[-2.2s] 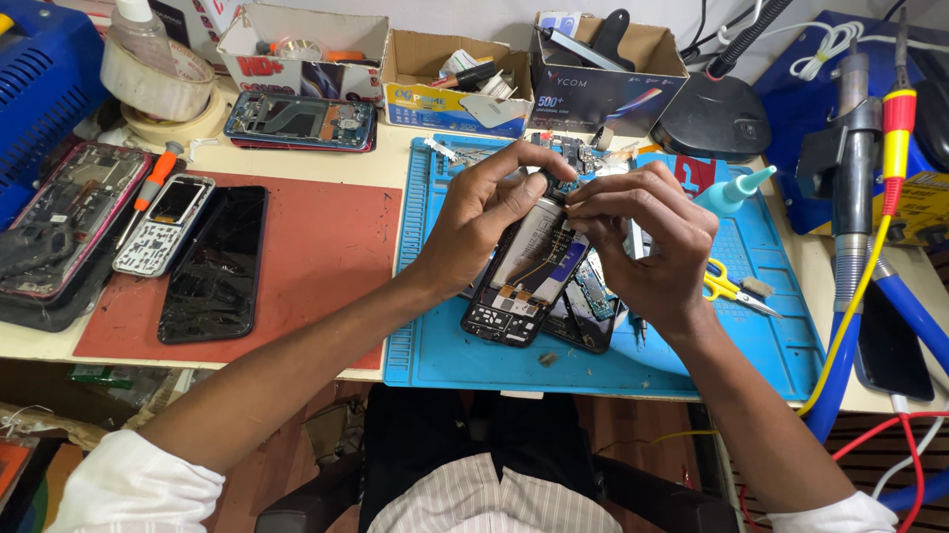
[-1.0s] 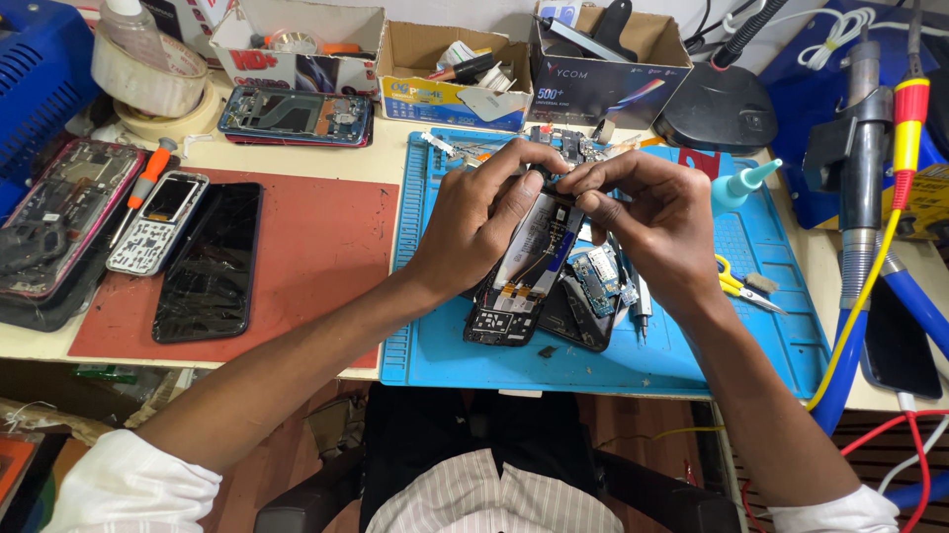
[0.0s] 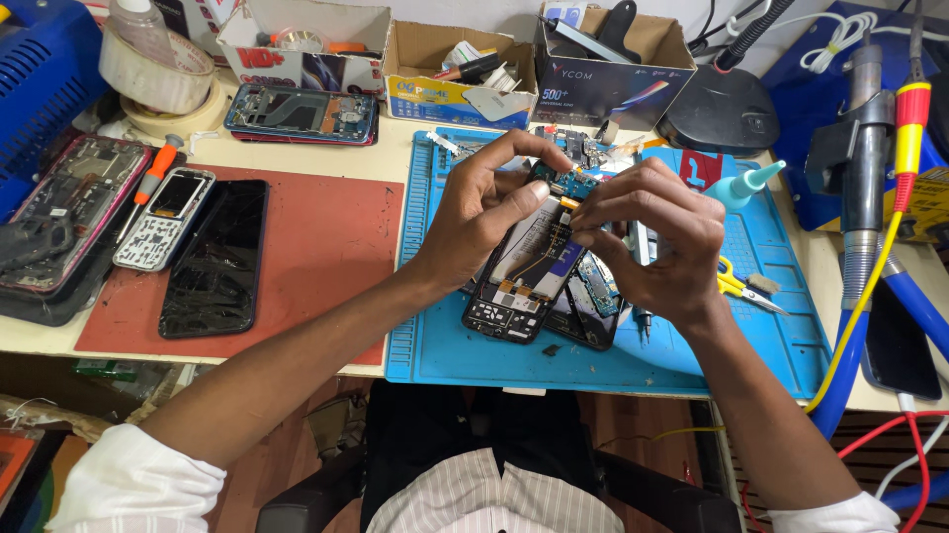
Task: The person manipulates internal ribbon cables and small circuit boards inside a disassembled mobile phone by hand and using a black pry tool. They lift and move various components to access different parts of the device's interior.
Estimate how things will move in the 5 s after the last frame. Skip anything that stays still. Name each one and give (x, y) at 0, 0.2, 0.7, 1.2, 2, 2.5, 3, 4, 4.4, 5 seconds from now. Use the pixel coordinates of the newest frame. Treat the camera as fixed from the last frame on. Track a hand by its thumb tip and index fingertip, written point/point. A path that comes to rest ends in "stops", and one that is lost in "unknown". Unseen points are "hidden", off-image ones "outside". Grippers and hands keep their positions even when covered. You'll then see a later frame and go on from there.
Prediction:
small teal circuit board: (564, 182) (564, 182) (563, 182) (561, 182) (551, 179) stops
left hand: (540, 194)/(559, 167) (548, 192)/(554, 169) (541, 201)/(557, 166) (522, 166)/(557, 169) (525, 167)/(556, 166) (527, 169)/(546, 165) (514, 163)/(546, 166) (532, 197)/(553, 164) (542, 200)/(552, 167) (535, 193)/(541, 166)
right hand: (570, 232)/(584, 221) (570, 235)/(581, 228) (571, 236)/(581, 225) (573, 223)/(582, 213) (576, 189)/(578, 178) (557, 176)/(566, 164) (564, 191)/(568, 180) (561, 215)/(570, 199) (570, 220)/(580, 198) (565, 227)/(574, 207)

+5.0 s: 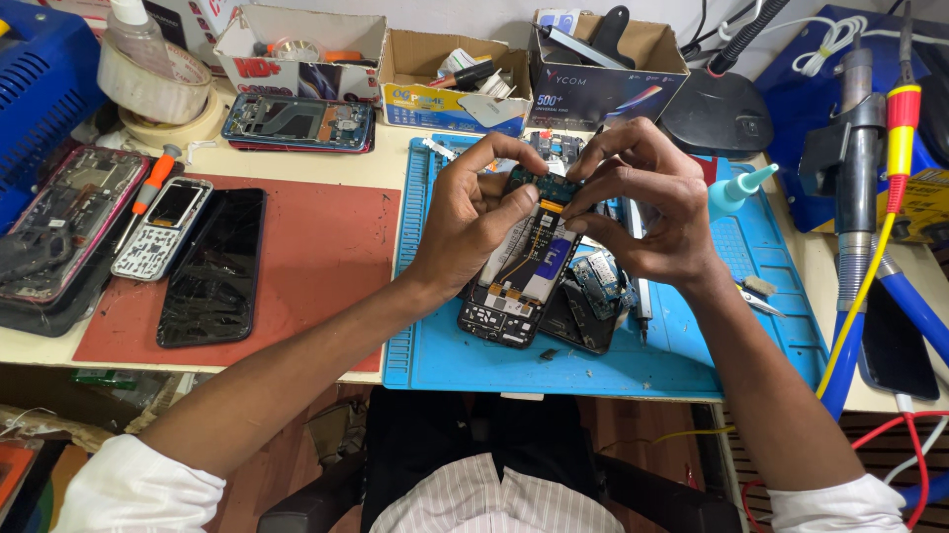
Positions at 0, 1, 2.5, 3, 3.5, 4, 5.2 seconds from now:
left hand: (533, 197)/(538, 170) (517, 169)/(538, 170) (534, 195)/(547, 169) (535, 196)/(543, 169) (540, 199)/(546, 169) stops
right hand: (562, 229)/(572, 210) (555, 210)/(563, 194) (551, 199)/(558, 181) (564, 194)/(566, 173) (562, 195)/(565, 168) (564, 192)/(569, 168) (557, 198)/(559, 172)

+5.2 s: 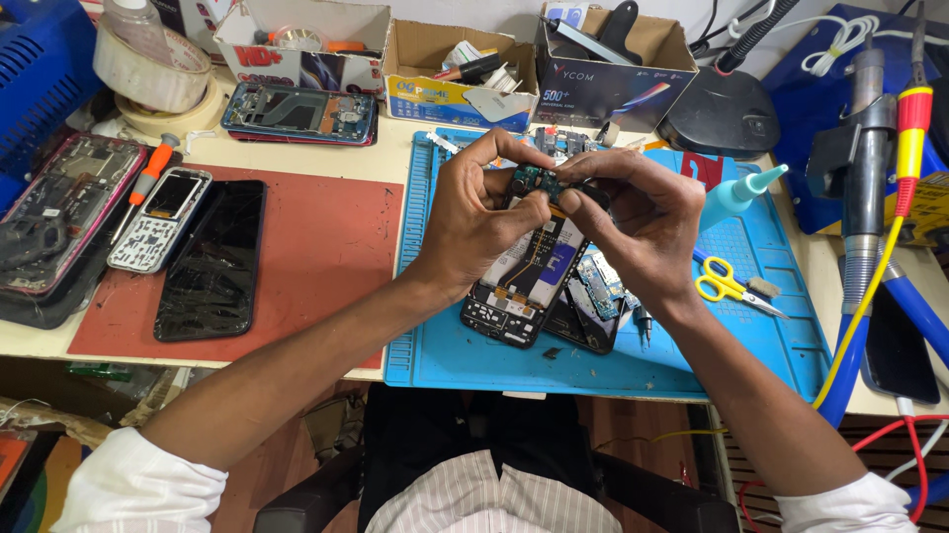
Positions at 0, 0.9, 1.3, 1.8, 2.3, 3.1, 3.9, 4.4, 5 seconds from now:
small teal circuit board: (543, 182) (545, 184) (545, 184) (541, 183) (556, 185) (556, 187) (557, 184) (567, 188) (573, 188)
left hand: (549, 200)/(546, 165) (546, 207)/(551, 170) (546, 207)/(549, 170) (547, 199)/(546, 166) (554, 217)/(552, 142) (555, 217)/(540, 124) (534, 193)/(537, 126) (527, 208)/(545, 134) (534, 204)/(550, 135)
right hand: (565, 197)/(568, 171) (569, 198)/(571, 174) (568, 199)/(571, 174) (563, 204)/(565, 173) (576, 191)/(575, 164) (572, 191)/(574, 168) (572, 197)/(575, 169) (562, 200)/(580, 170) (563, 197)/(587, 174)

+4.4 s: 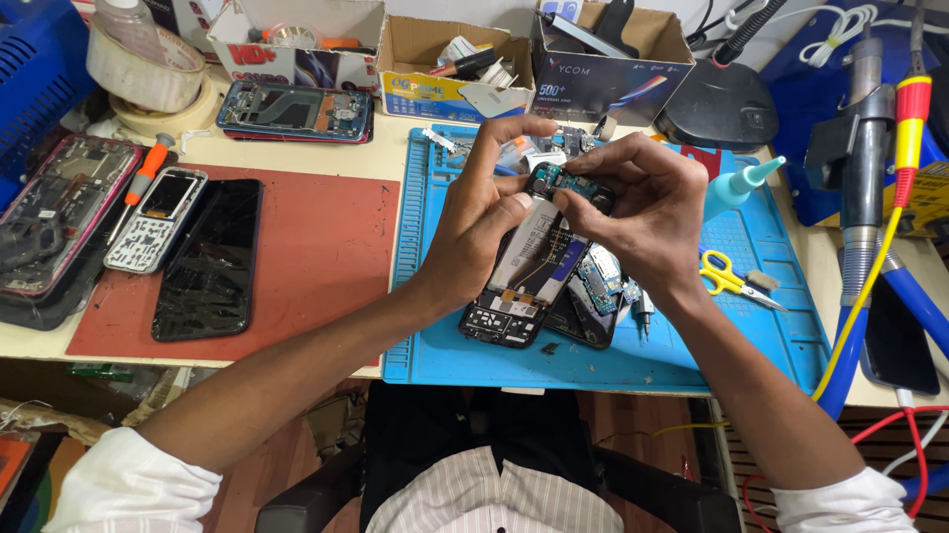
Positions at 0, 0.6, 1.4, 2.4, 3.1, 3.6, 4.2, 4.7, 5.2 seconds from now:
disassembled phone with exposed battery: (531, 262) (535, 263) (549, 269) (547, 267) (553, 267) (554, 272) (543, 278) (524, 260) (524, 266)
small teal circuit board: (565, 184) (570, 184) (588, 188) (584, 180) (590, 181) (588, 187) (570, 192) (556, 186) (555, 187)
left hand: (524, 204)/(542, 129) (531, 200)/(547, 130) (547, 212)/(560, 110) (536, 259)/(573, 155) (518, 279)/(576, 148) (549, 235)/(570, 156) (503, 135)/(550, 175) (537, 196)/(538, 184) (550, 211)/(552, 171)
right hand: (559, 196)/(578, 166) (560, 193)/(584, 170) (567, 196)/(567, 173) (570, 190)/(571, 184) (570, 187)/(570, 179) (568, 193)/(568, 192) (554, 202)/(550, 189) (613, 159)/(609, 149) (605, 227)/(614, 182)

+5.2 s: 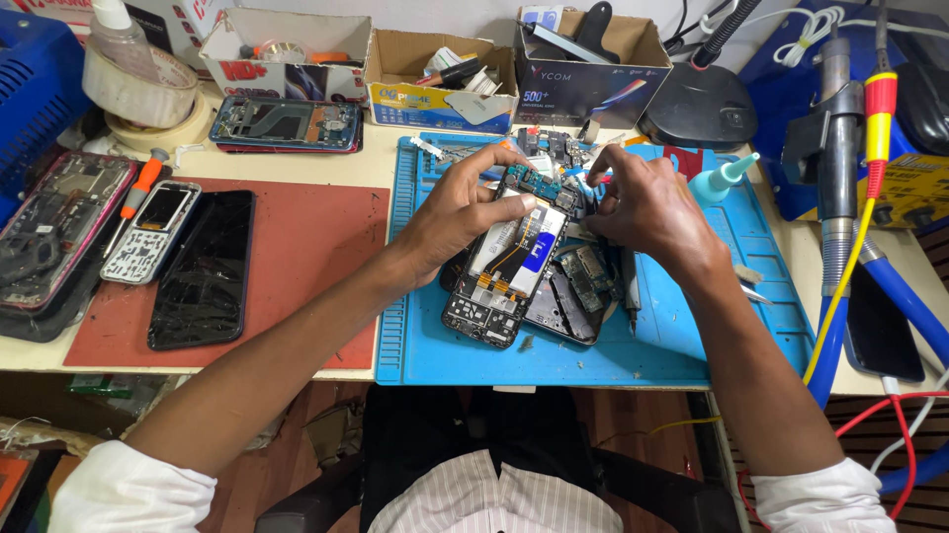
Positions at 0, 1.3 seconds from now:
black pry tool: (605, 244) (617, 189)
left hand: (528, 207)/(531, 170) (501, 177)/(506, 177)
right hand: (587, 223)/(593, 180) (558, 203)/(573, 185)

